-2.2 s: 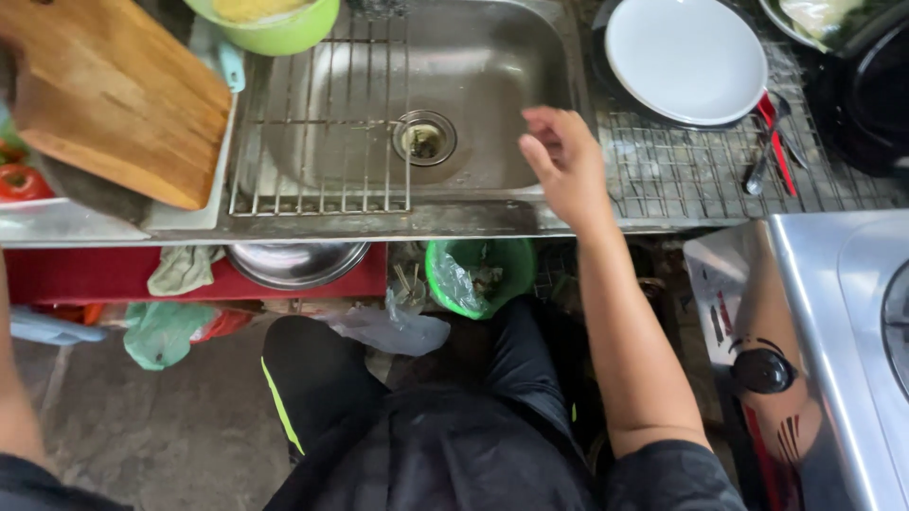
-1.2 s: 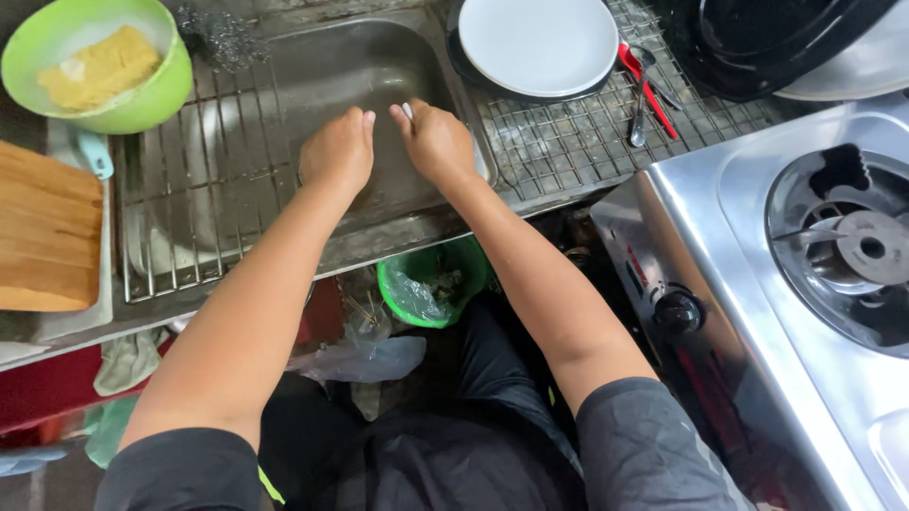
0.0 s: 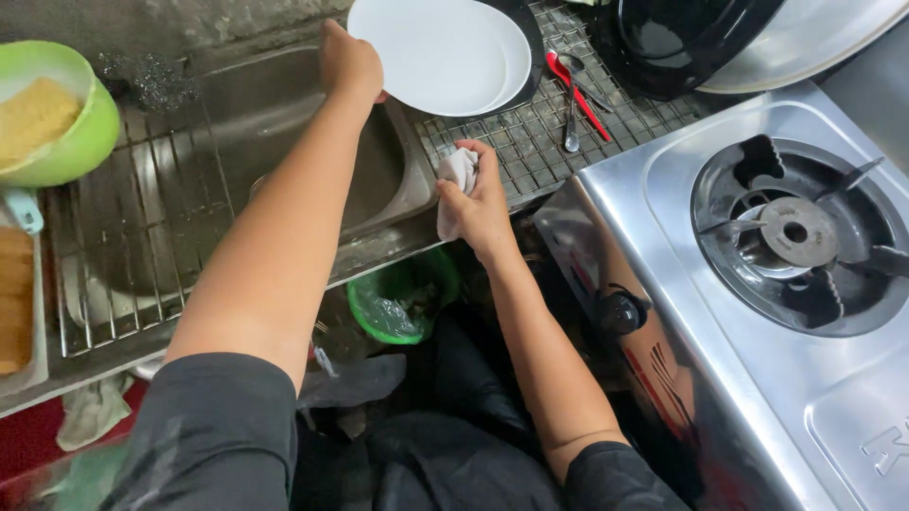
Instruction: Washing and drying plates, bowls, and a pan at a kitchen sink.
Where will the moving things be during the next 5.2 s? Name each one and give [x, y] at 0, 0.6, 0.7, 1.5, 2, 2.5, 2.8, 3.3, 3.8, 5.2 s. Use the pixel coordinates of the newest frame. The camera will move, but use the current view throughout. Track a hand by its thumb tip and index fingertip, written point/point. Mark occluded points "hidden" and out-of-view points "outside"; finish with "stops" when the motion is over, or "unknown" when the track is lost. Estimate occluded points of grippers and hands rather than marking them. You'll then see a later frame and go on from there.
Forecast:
small white cloth: [454, 182] [404, 190] [372, 183] [228, 97] [280, 127] [248, 186] [159, 157] [316, 98] [321, 187] [363, 89]
larger round white plate: [429, 51] [212, 110] [184, 118] [173, 182] [133, 172] [152, 158] [234, 162] [219, 154] [240, 168] [230, 145]
left hand: [352, 43]/[344, 32] [166, 103]/[156, 78] [181, 128]/[150, 90] [159, 186]/[147, 143] [124, 195]/[121, 145] [97, 184]/[107, 143] [167, 181]/[187, 152] [133, 198]/[149, 159] [129, 113]/[189, 115] [161, 215]/[179, 183]
right hand: [440, 183]/[457, 146] [396, 191]/[416, 160] [365, 185]/[375, 157] [221, 136]/[225, 74] [266, 151]/[289, 102] [262, 214]/[240, 165] [183, 194]/[158, 120] [290, 108]/[318, 74] [324, 189]/[305, 171] [354, 80]/[335, 75]

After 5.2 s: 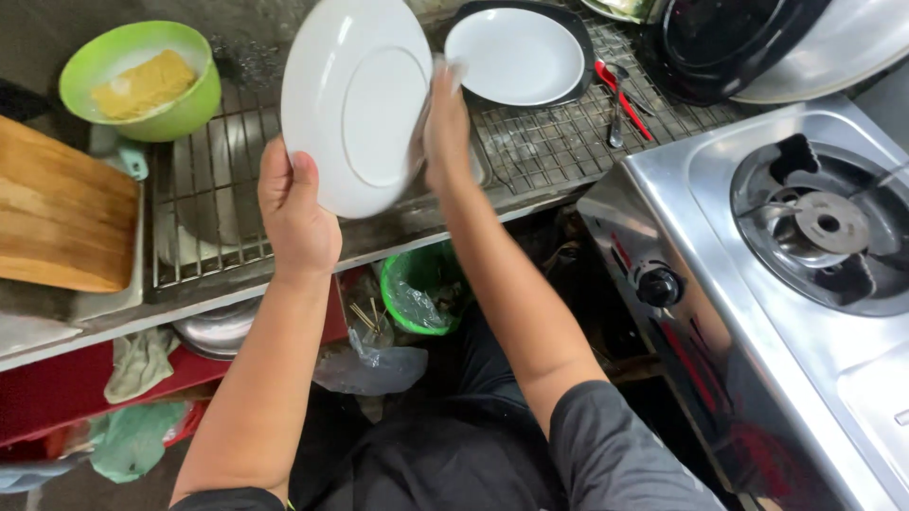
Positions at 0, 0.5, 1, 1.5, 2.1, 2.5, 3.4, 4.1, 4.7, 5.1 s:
small white cloth: [446, 78] [664, 178] outside outside [903, 372] [563, 216] [339, 79] [340, 77] [369, 70] [350, 36]
larger round white plate: [358, 104] [552, 148] [823, 215] [854, 237] [830, 217] stops
white plate with green sticker underneath: [516, 57] [516, 57] [516, 57] [507, 66] [486, 67] [359, 109] [342, 124] [350, 126] [333, 112] [325, 109]
left hand: [300, 154]/[314, 132] [527, 227]/[553, 217] [479, 108]/[461, 85] [471, 94]/[455, 99] [447, 79]/[452, 78] [303, 132]/[296, 108] [298, 155]/[275, 129] [305, 155]/[286, 121] [278, 133]/[265, 98] [274, 134]/[260, 94]
right hand: [443, 68]/[421, 67] [622, 180]/[603, 163] [908, 283]/outside [889, 306]/outside [849, 340]/outside [570, 214]/[572, 177] [335, 105]/[338, 65] [323, 99]/[333, 51] [352, 100]/[360, 50] [332, 62]/[347, 8]

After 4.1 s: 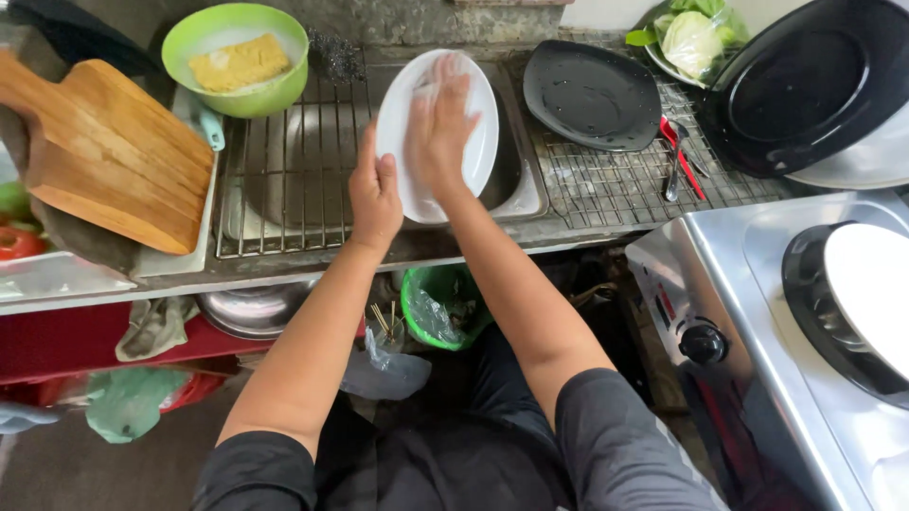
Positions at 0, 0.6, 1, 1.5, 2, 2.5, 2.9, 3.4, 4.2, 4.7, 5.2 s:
small white cloth: [432, 88] [459, 87] [452, 54] [450, 126] [515, 121] [396, 94] [383, 112] [465, 76] [479, 136] [448, 188] [447, 208]
white plate with green sticker underneath: [436, 135] [436, 122] [438, 118] [414, 104] [434, 109] [424, 117] [411, 118] [391, 107] [432, 96] [774, 220] [886, 292]
left hand: [388, 154]/[375, 119] [378, 130]/[369, 96] [379, 131]/[371, 92] [354, 120]/[344, 85] [352, 86]/[373, 102] [382, 117]/[387, 98] [375, 129]/[382, 105] [349, 124]/[357, 98] [385, 135]/[403, 113] [670, 263]/[703, 266] [798, 315]/[802, 322]
right hand: [412, 105]/[431, 64] [437, 111]/[455, 68] [431, 74]/[456, 28] [431, 161]/[444, 117] [493, 119]/[499, 98] [396, 119]/[389, 76] [383, 135]/[378, 90] [466, 71]/[455, 73] [487, 115]/[479, 100] [456, 172]/[443, 178] [458, 190]/[437, 188]

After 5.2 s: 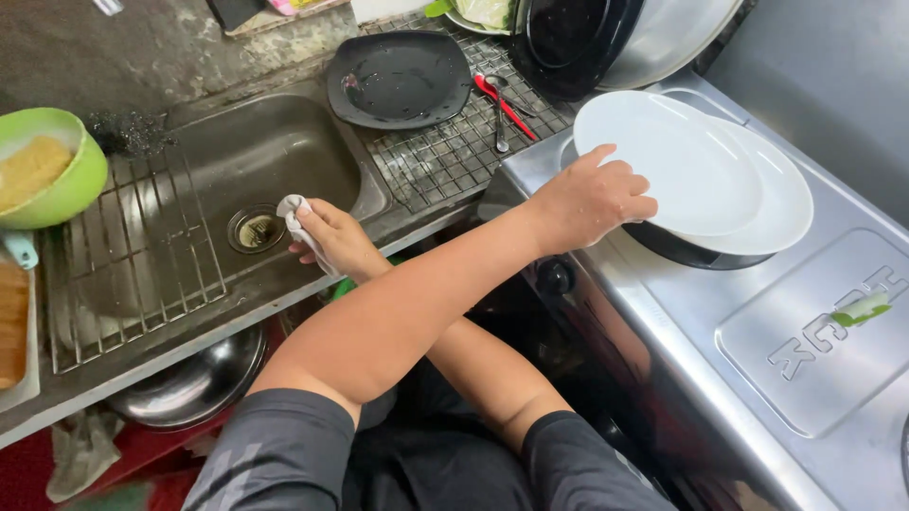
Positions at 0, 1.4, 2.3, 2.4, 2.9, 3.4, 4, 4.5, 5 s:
small white cloth: [301, 227] [364, 216] [362, 213] [358, 212] [323, 208] [217, 148] [201, 70] [280, 95] [141, 116]
white plate with green sticker underneath: [670, 162] [637, 142] stops
black squarish plate: [399, 80] [390, 81] [238, 115] [211, 127] [190, 138] [201, 104] [223, 129] [210, 111] [223, 114]
left hand: [630, 209]/[636, 215] [352, 111]/[333, 111] [165, 137]/[133, 125] [143, 142]/[120, 122] [150, 155]/[129, 154] [148, 152]/[121, 122] [168, 148]/[145, 114] [163, 154]/[135, 115] [157, 162]/[136, 125]
right hand: [301, 207]/[285, 212] [374, 192]/[354, 192] [373, 188]/[349, 188] [368, 187]/[344, 188] [333, 184]/[314, 186] [219, 166]/[216, 125] [204, 82]/[209, 38] [275, 93]/[295, 70] [159, 135]/[144, 77]

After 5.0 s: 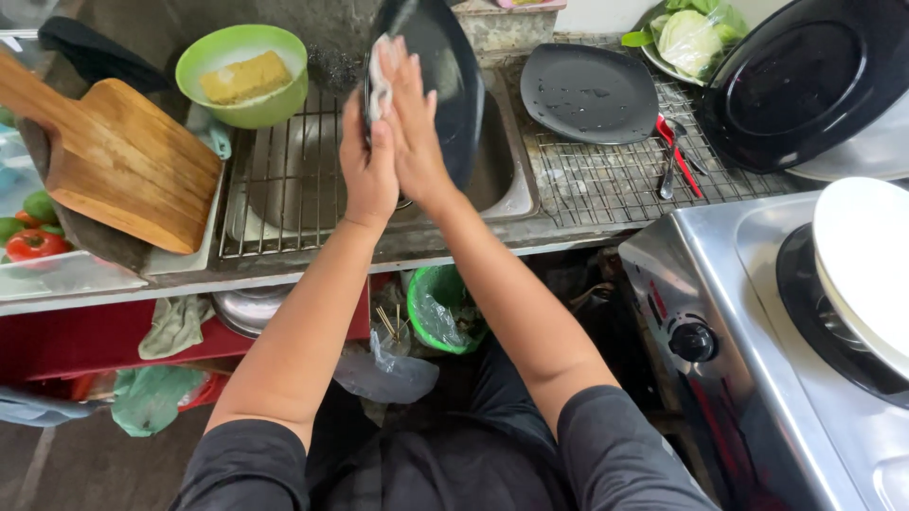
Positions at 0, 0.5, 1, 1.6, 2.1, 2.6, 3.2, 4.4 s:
small white cloth: [379, 78] [468, 113] [449, 47] [538, 99] [483, 156] [376, 123] [411, 19] [414, 72]
black squarish plate: [429, 94] [423, 99] [420, 100] [440, 67] [388, 145] [404, 137] [413, 145] [383, 109]
left hand: [382, 124]/[371, 84] [367, 120]/[362, 81] [369, 129]/[361, 89] [314, 77]/[309, 77] [302, 116]/[311, 110] [349, 142]/[356, 124] [372, 160]/[366, 128] [334, 146]/[346, 131]
right hand: [387, 99]/[395, 45] [459, 124]/[475, 96] [440, 60]/[459, 18] [530, 81]/[532, 59] [491, 175]/[463, 142] [372, 149]/[376, 100] [405, 32]/outside [396, 94]/[409, 45]

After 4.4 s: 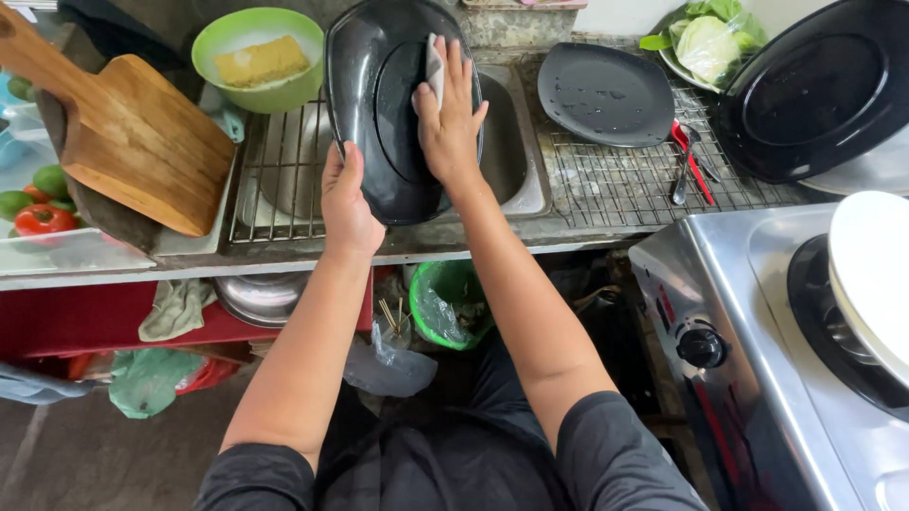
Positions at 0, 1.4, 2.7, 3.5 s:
small white cloth: [432, 71] [400, 184] [455, 201] [458, 207]
black squarish plate: [401, 108] [404, 89] [575, 100] outside
left hand: [349, 145]/[362, 129] [348, 129]/[364, 120] [522, 167]/[527, 130] [867, 337]/[901, 345]
right hand: [413, 93]/[428, 43] [396, 195]/[398, 175] [451, 178]/[455, 176] [457, 189]/[451, 191]

